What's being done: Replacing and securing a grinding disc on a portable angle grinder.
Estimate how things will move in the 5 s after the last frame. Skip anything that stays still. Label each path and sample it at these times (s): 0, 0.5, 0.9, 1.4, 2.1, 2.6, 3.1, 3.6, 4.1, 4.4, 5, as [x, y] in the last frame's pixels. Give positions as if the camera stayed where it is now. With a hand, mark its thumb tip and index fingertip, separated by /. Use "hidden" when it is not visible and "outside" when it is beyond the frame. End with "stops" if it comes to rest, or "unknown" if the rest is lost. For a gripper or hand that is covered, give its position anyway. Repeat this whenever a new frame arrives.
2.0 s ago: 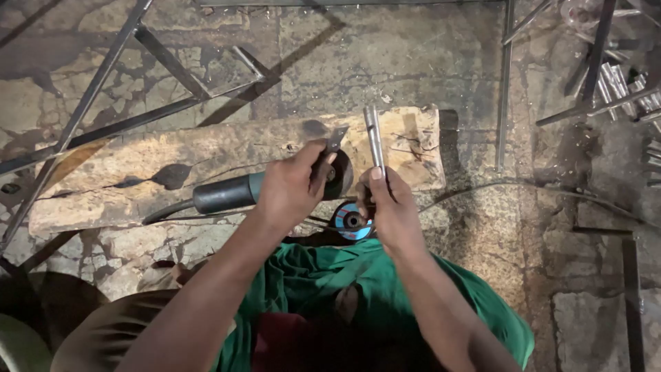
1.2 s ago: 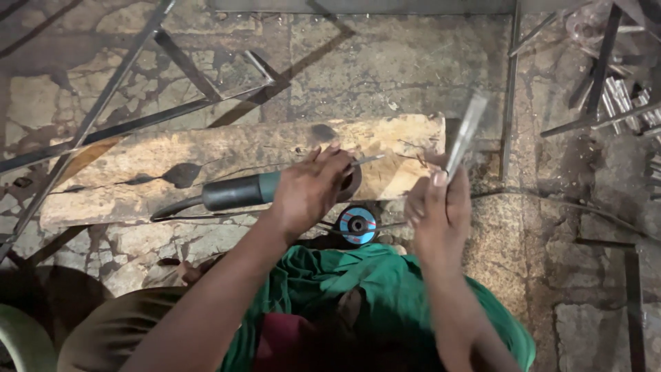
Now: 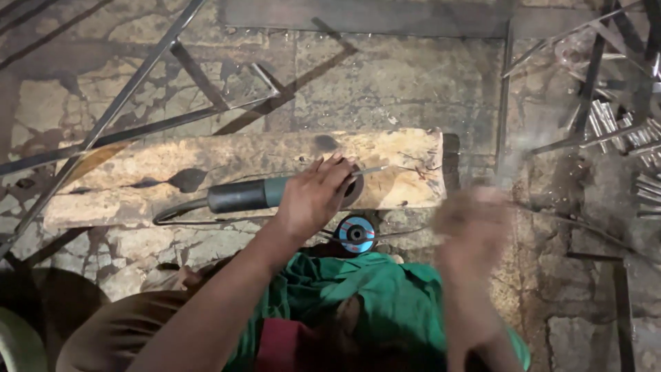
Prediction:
teal and black angle grinder: [275, 192] [272, 193] [272, 192] [270, 196] [274, 197] [248, 198] [248, 198] [248, 198] [248, 198] [271, 198] [275, 205]
short shiny steel rod: [511, 165] [548, 191] [404, 191] [406, 174] [388, 179] [420, 164] [426, 161] [442, 143] [376, 182] [364, 189] [373, 171]
flat metal strip tool: [366, 170] [367, 173] [366, 171] [361, 173] [361, 171] [332, 150] [291, 126] [323, 137] [287, 167] [277, 195] [296, 215]
left hand: [350, 180]/[350, 165] [347, 184]/[347, 171] [344, 184]/[347, 166] [343, 184]/[341, 174] [347, 184]/[345, 175] [326, 159]/[323, 157] [288, 144]/[290, 138] [316, 155]/[319, 137] [301, 193]/[268, 174] [280, 202]/[262, 181] [275, 212]/[284, 199]
right hand: [439, 208]/[439, 217] [496, 203]/[484, 212] [396, 227]/[398, 223] [396, 214]/[396, 234] [382, 209]/[383, 224] [417, 180]/[399, 185] [407, 182]/[409, 176] [412, 178]/[428, 159] [350, 195]/[353, 194] [336, 208]/[344, 208] [344, 185]/[347, 188]

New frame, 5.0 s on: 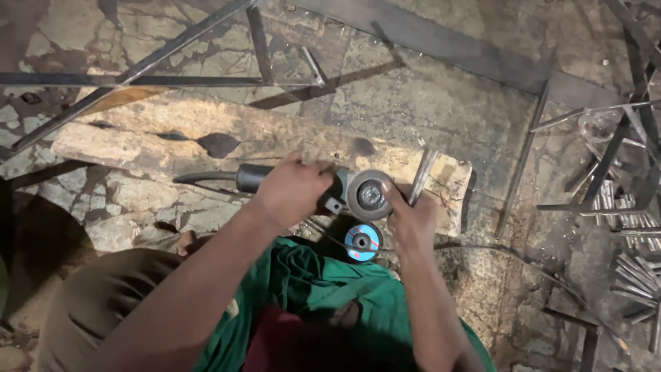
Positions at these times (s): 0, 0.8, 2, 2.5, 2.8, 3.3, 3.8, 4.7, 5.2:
teal and black angle grinder: [320, 189] [367, 181] [366, 169] [355, 167] [347, 170] [346, 167] [361, 175] [369, 187] [375, 186]
short shiny steel rod: [419, 181] [448, 198] [457, 198] [462, 186] [447, 197] [448, 195] [452, 188] stops
flat metal strip tool: [330, 204] [360, 172] [412, 159] [407, 159] [409, 159] [412, 161] [443, 160] [432, 164] [454, 180]
left hand: [310, 196]/[322, 185] [372, 204]/[357, 161] [414, 170]/[412, 156] [410, 172]/[401, 154] [416, 172]/[406, 155] [408, 176]/[400, 163] [445, 170]/[439, 158] [426, 176]/[427, 158] [439, 186]/[444, 175]
right hand: [386, 186]/[387, 190] [421, 196]/[423, 210] [429, 192]/[427, 199] [435, 185]/[434, 196] [419, 200]/[422, 210] [418, 198]/[424, 210] [428, 190]/[430, 203] [428, 190]/[430, 201] [430, 191]/[428, 194]

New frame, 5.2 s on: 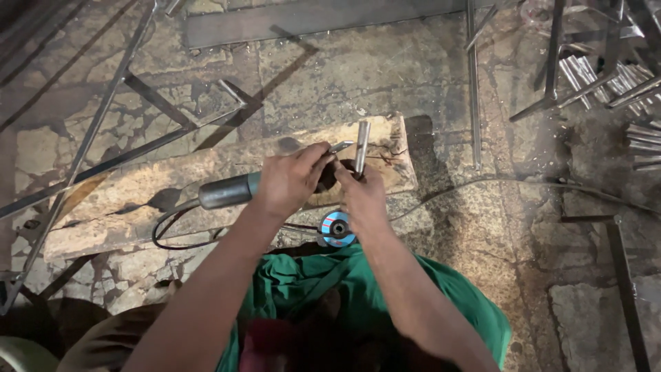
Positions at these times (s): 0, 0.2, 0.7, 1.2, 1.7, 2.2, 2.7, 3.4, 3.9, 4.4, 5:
teal and black angle grinder: [255, 185] [251, 185] [247, 185] [247, 181] [247, 191] [248, 190] [249, 199] [248, 202] [247, 195] [252, 200] [244, 199]
short shiny steel rod: [360, 153] [376, 145] [444, 129] [413, 140] [388, 148] [410, 135] [438, 119] [355, 150] [435, 117] [357, 152] [484, 125]
flat metal strip tool: [339, 148] [334, 147] [334, 148] [337, 147] [334, 151] [332, 148] [330, 146] [327, 147] [327, 141] [331, 148] [323, 143]
left hand: [328, 159]/[327, 148] [324, 159]/[322, 148] [320, 163]/[322, 146] [325, 158]/[324, 148] [322, 161]/[320, 150] [323, 156]/[320, 146] [322, 154]/[318, 145] [322, 157]/[316, 146] [322, 153]/[317, 140] stops
right hand: [338, 166]/[339, 169] [363, 158]/[364, 158] [393, 173]/[396, 171] [375, 193]/[384, 181] [377, 179]/[376, 177] [363, 175]/[360, 188] [395, 159]/[385, 176] [391, 172]/[388, 178] [384, 175]/[378, 189] [378, 182]/[376, 189] [439, 144]/[427, 152]

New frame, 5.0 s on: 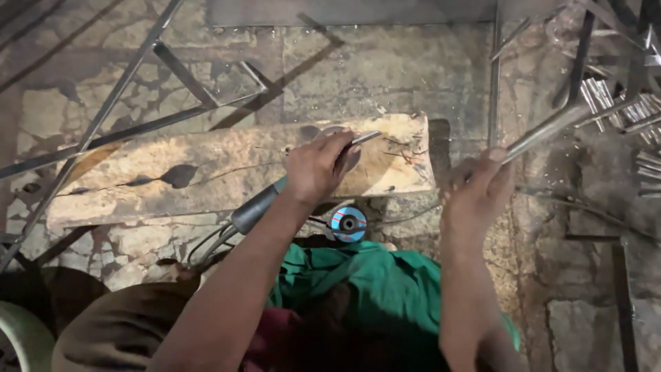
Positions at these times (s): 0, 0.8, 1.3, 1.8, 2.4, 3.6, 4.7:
teal and black angle grinder: [277, 189] [282, 187] [280, 190] [289, 193] [282, 202] [329, 208] [342, 257]
short shiny steel rod: [537, 135] [386, 162] [389, 165] stops
flat metal strip tool: [362, 139] [344, 128] [370, 140] [398, 209] [365, 236] hidden hidden
left hand: [356, 149]/[352, 135] [342, 136]/[337, 128] [355, 159]/[350, 138] [308, 212]/[277, 153] [289, 232]/[262, 214] [327, 252]/[304, 224] [368, 258]/[379, 224]
right hand: [484, 151]/[471, 157] [385, 178]/[399, 169] [365, 147]/[367, 139] [394, 184]/[409, 178] [376, 184]/[375, 187] [372, 162]/[337, 156] [368, 179]/[342, 171]

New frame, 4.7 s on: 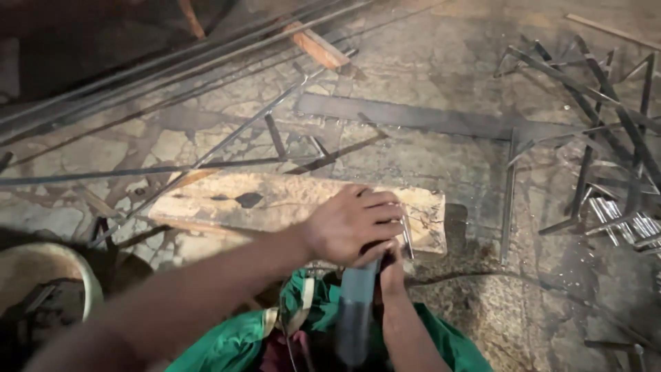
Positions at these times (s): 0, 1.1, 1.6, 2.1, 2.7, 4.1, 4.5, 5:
teal and black angle grinder: [358, 284] [363, 293] [364, 297] [360, 303] [360, 303] [347, 298] [311, 258] [309, 261]
grey work glove with pink cuff: [305, 353] [305, 353] [305, 353] [305, 353] [305, 353] [305, 353] [305, 353] outside
left hand: [384, 261]/[397, 239] [373, 264]/[391, 248] [370, 270]/[391, 249] [367, 272]/[386, 252] [366, 276]/[389, 253] [350, 274]/[353, 249] [313, 229]/[321, 228] [305, 226]/[314, 219]
right hand: [390, 237]/[370, 227] [383, 252]/[349, 263] [386, 255]/[351, 264] [385, 264]/[356, 265] [391, 260]/[353, 263] [374, 256]/[380, 252] [384, 322]/[389, 315] outside

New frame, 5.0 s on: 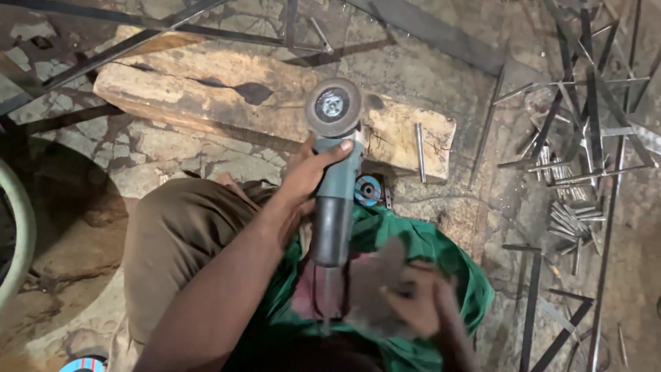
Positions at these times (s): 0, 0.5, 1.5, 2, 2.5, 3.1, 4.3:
teal and black angle grinder: [336, 184] [381, 222] [382, 244] [385, 240] [383, 238] [384, 252] [384, 225]
grey work glove with pink cuff: [367, 291] [563, 298] [418, 218] [428, 207] [435, 196] [424, 188] [429, 178]
left hand: [345, 145]/[340, 135] [415, 216]/[389, 177] [409, 235]/[396, 190] [405, 243]/[398, 191] [401, 239]/[400, 192] [400, 229]/[390, 191] [395, 221]/[394, 176]
right hand: [394, 301]/[408, 293] [551, 274]/[562, 251] [455, 194]/[450, 178] [455, 190]/[430, 185] [464, 203]/[463, 193] [424, 197]/[433, 184] [456, 177]/[434, 169]

